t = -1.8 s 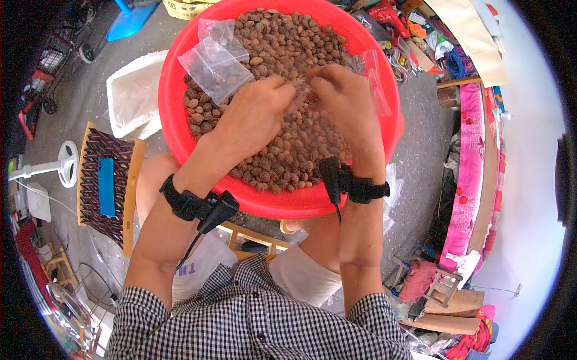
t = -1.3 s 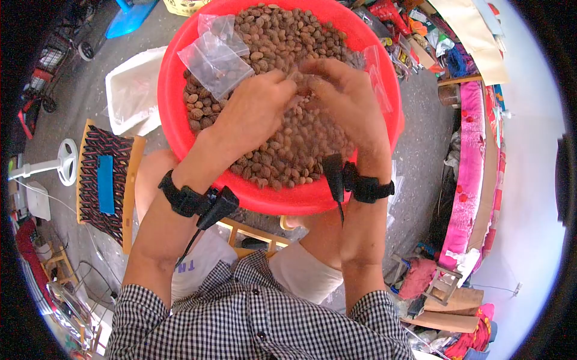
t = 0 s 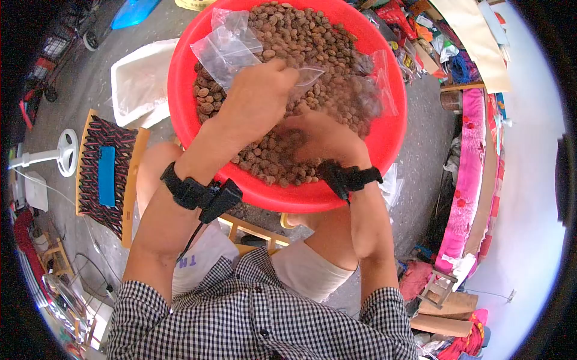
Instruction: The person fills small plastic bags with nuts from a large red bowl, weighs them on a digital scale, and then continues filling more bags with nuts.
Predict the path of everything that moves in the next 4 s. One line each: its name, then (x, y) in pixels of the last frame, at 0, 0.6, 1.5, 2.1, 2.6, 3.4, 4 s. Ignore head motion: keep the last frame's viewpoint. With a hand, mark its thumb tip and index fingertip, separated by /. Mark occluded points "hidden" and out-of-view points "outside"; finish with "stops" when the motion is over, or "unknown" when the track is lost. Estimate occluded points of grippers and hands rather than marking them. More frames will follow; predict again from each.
small clear plastic bag with nuts: (301, 83) (302, 82) (302, 86) (303, 87) (303, 87) (308, 94) (300, 97)
left hand: (282, 88)/(285, 80) (283, 87)/(288, 79) (283, 92)/(287, 86) (290, 92)/(290, 89) (294, 92)/(291, 88) (308, 97)/(311, 86) (284, 95)/(292, 82)
right hand: (300, 157)/(281, 128) (298, 139)/(290, 131) (337, 80)/(323, 69) (340, 79)/(324, 71) (340, 78)/(322, 70) (341, 72)/(320, 63) (320, 104)/(317, 91)

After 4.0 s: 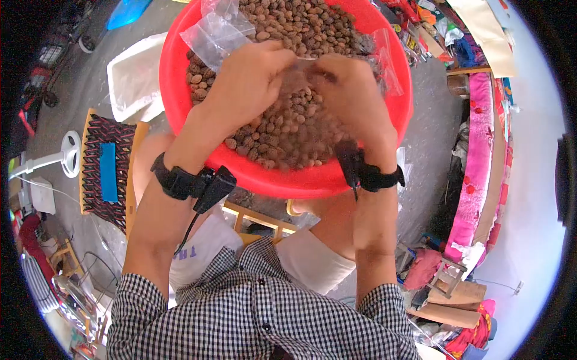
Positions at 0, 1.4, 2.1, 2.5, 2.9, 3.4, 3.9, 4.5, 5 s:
left hand: (278, 74)/(286, 61) (268, 74)/(270, 66) (262, 69)/(264, 66) (262, 68)/(263, 66) (271, 74)/(272, 71) (280, 83)/(282, 72) (279, 82)/(283, 72) stops
right hand: (317, 82)/(313, 69) (271, 185)/(257, 154) (313, 92)/(304, 79) (349, 62)/(328, 54) (365, 48)/(348, 38) (352, 31)/(331, 23) (363, 26)/(342, 24) (362, 23)/(339, 21) (367, 31)/(341, 36)

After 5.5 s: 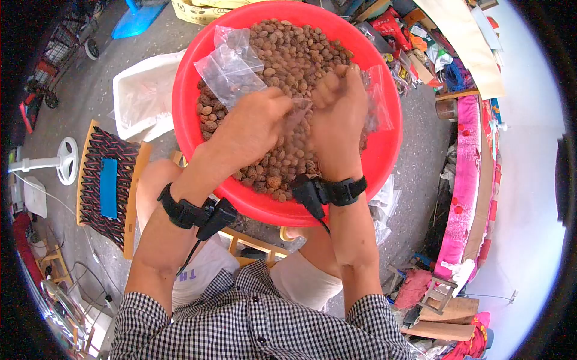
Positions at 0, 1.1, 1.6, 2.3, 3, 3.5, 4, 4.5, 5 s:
left hand: (279, 118)/(286, 111) (269, 112)/(274, 105) (272, 118)/(278, 107) (274, 115)/(278, 106) (278, 117)/(281, 108) (278, 122)/(290, 114) (271, 127)/(289, 116) (270, 123)/(293, 112) (271, 117)/(283, 108)
right hand: (357, 66)/(339, 73) (331, 77)/(316, 71) (314, 131)/(314, 117) (313, 186)/(302, 166) (311, 173)/(302, 158) (323, 117)/(327, 103) (318, 105)/(318, 89) (314, 102)/(315, 90) (321, 105)/(321, 93)

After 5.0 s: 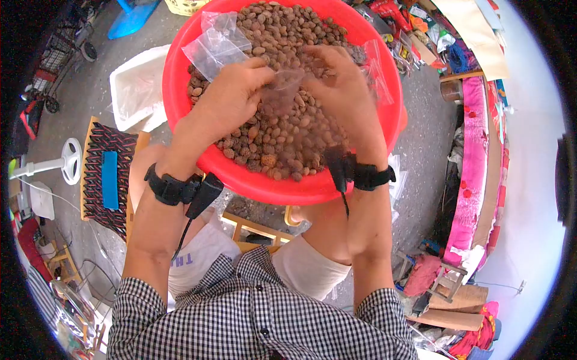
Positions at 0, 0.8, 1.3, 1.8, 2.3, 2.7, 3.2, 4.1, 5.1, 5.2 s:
small clear plastic bag with nuts: (280, 92) (276, 92) (395, 124) (413, 161) (411, 164) (382, 131) (370, 128) (370, 128) (374, 133) (379, 132)
left hand: (260, 90)/(271, 80) (265, 82)/(277, 70) (282, 109)/(302, 87) (299, 175)/(300, 160) (300, 171)/(287, 170) (294, 169)/(285, 168) (291, 170)/(284, 166) (293, 171)/(283, 170) stops
right hand: (310, 74)/(310, 63) (300, 95)/(309, 92) (415, 132)/(412, 131) (428, 156)/(423, 160) (426, 163)/(421, 166) (405, 135)/(398, 135) (400, 137)/(395, 138) (410, 149)/(405, 148) (394, 137)/(392, 135) (398, 137)/(396, 134)

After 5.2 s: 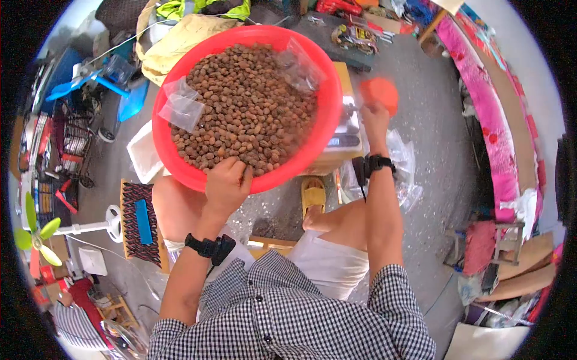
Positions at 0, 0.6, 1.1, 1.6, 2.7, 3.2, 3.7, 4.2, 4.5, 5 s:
small clear plastic bag with nuts: (348, 112) (308, 79) (239, 120) (231, 119) (275, 70) (284, 66) stops
empty clear plastic zip bag: (181, 112) (181, 112) (181, 112) (181, 112) (193, 115) (188, 101) (199, 90) (205, 89) (208, 88) (216, 89)
left hand: (248, 169)/(240, 173) (251, 173)/(243, 167) (220, 127)/(221, 108) (209, 117)/(210, 114) (170, 118)/(170, 113) (170, 110)/(174, 100) (183, 104)/(180, 97) (204, 102)/(206, 98) (210, 102)/(210, 98) (208, 106)/(211, 102)
right hand: (363, 107)/(363, 106) (318, 66)/(318, 64) (236, 114)/(235, 108) (227, 114)/(228, 110) (236, 79)/(242, 78) (211, 95)/(216, 97) (211, 88)/(213, 92) (207, 95)/(209, 103) (210, 94)/(213, 101) (211, 98)/(215, 101)

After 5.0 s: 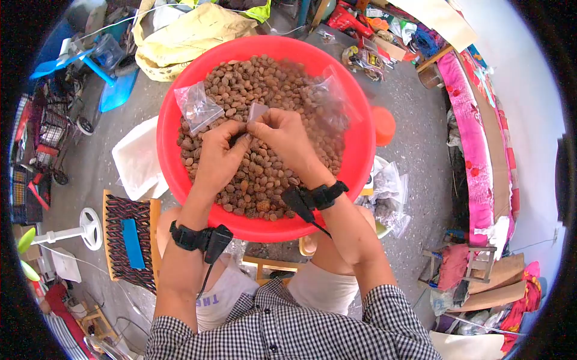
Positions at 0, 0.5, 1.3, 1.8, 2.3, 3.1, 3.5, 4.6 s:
empty clear plastic zip bag: (256, 115) (247, 126) (253, 146) (258, 165) (240, 157) (246, 145) (257, 143) (278, 139)
left hand: (248, 137)/(250, 131) (232, 127)/(233, 127) (247, 156)/(251, 135) (237, 163)/(242, 153) (227, 166)/(229, 161) (227, 155)/(228, 146) (239, 150)/(240, 145) (267, 152)/(273, 139)
right hand: (251, 126)/(253, 130) (257, 130)/(255, 135) (264, 150)/(263, 142) (259, 141)/(257, 140) (249, 133)/(241, 103) (275, 95)/(266, 93) (294, 87)/(287, 88) (304, 75)/(289, 90)

